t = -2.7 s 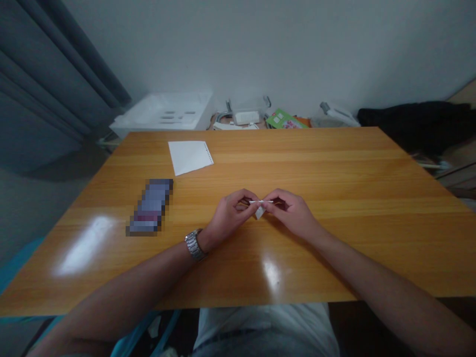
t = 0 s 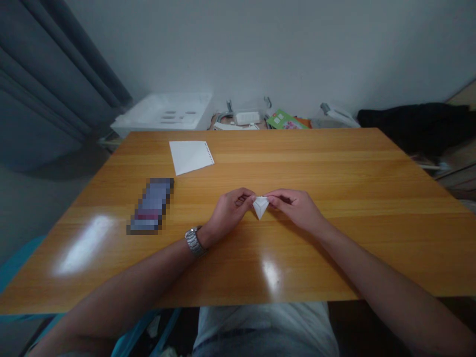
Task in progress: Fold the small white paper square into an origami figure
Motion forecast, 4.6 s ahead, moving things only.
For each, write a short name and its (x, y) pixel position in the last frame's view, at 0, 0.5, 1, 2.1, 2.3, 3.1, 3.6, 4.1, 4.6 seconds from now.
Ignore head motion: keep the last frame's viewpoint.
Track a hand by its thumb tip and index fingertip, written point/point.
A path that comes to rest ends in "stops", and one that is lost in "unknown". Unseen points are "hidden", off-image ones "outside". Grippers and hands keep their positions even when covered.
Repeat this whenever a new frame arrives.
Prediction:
left hand: (256, 198)/(255, 201) (257, 199)/(255, 202) (258, 202)/(254, 202) (257, 211)/(259, 205) (258, 213)/(260, 205) (257, 216)/(260, 210) (257, 217)/(262, 203) (258, 213)/(262, 199) (255, 206)/(259, 197)

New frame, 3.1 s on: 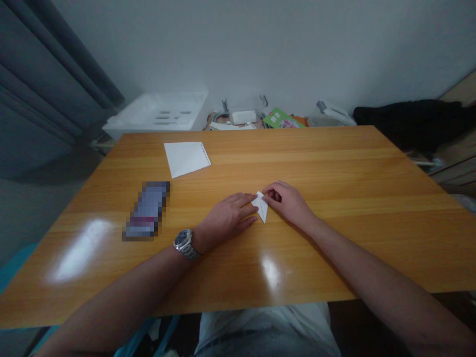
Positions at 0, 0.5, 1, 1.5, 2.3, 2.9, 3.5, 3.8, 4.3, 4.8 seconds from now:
left hand: (255, 218)/(258, 212) (256, 219)/(260, 204) (256, 215)/(260, 201) (253, 208)/(257, 199) (251, 209)/(256, 199) (252, 210)/(259, 203) stops
right hand: (264, 197)/(264, 197) (266, 203)/(258, 199) (266, 203)/(259, 200) (266, 203)/(260, 199) (269, 210)/(269, 209) (267, 212)/(263, 213) (268, 219)/(261, 213) (268, 217)/(262, 214) (268, 219)/(264, 215) (268, 216)/(265, 218)

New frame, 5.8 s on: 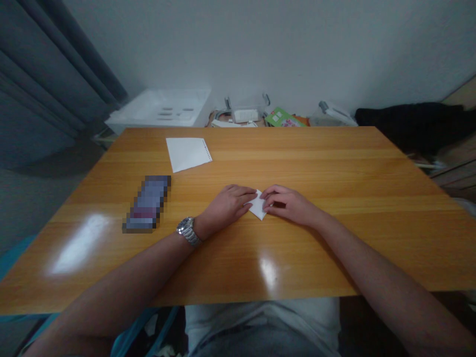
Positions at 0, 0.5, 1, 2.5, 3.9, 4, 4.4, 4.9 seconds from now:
left hand: (252, 205)/(259, 198) (257, 210)/(259, 200) (251, 204)/(257, 198) (251, 195)/(250, 198) (256, 192)/(253, 189) (255, 194)/(251, 192) (252, 197)/(247, 194) (252, 194)/(253, 193)
right hand: (266, 210)/(265, 213) (267, 201)/(267, 203) (267, 202)/(266, 205) (264, 194)/(268, 200) (258, 199)/(264, 195) (258, 200)/(264, 195) (262, 203)/(266, 200) (266, 197)/(264, 194)

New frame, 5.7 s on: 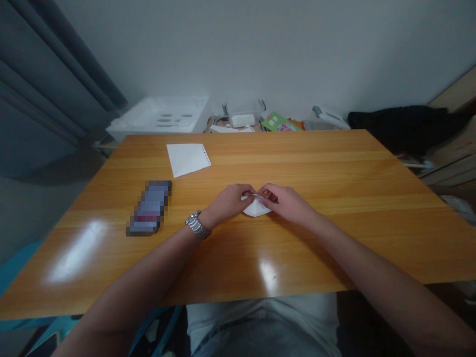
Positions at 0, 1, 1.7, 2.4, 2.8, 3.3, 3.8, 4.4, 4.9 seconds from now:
small folded white origami paper: (257, 205) (261, 205) (261, 208) (261, 211) (260, 211) (261, 210) (262, 205) (265, 205) (266, 206)
left hand: (253, 197)/(257, 198) (265, 201)/(262, 200) (260, 201)/(257, 201) (262, 199)/(258, 203) (262, 200)/(257, 203) (266, 207)/(262, 201) (256, 198)/(258, 197) (254, 193)/(260, 189) (259, 195)/(259, 195)
right hand: (262, 201)/(259, 199) (267, 201)/(263, 198) (265, 207)/(261, 201) (268, 203)/(267, 204) stops

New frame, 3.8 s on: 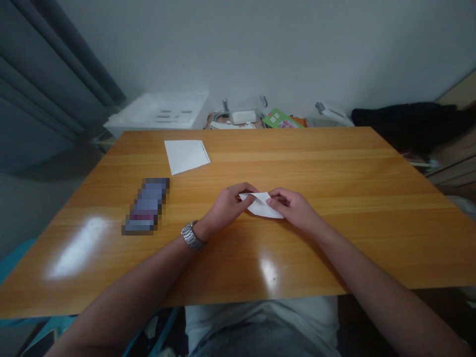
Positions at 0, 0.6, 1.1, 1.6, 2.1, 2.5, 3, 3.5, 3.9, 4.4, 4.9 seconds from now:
small folded white origami paper: (261, 204) (265, 204) (266, 205) (266, 207) (267, 208) (267, 210) (268, 209) (268, 210) (274, 208) (272, 209) (269, 215)
left hand: (255, 197)/(258, 195) (254, 192)/(260, 188) (258, 194)/(259, 194) (259, 194)/(258, 194) (253, 188)/(259, 188) (261, 197)/(260, 198) (259, 195)/(257, 201) (255, 192)/(252, 206) (251, 185)/(254, 193) (255, 195)/(251, 202) (262, 204)/(259, 202)
right hand: (266, 201)/(267, 200) (268, 200)/(267, 202) (267, 200)/(268, 203) (266, 201)/(266, 205) (267, 201)/(267, 206) (267, 202)/(268, 207) (268, 203)/(267, 207) (270, 203)/(268, 208) (273, 201)/(274, 206) (272, 203)/(271, 207) (269, 207)/(267, 210)

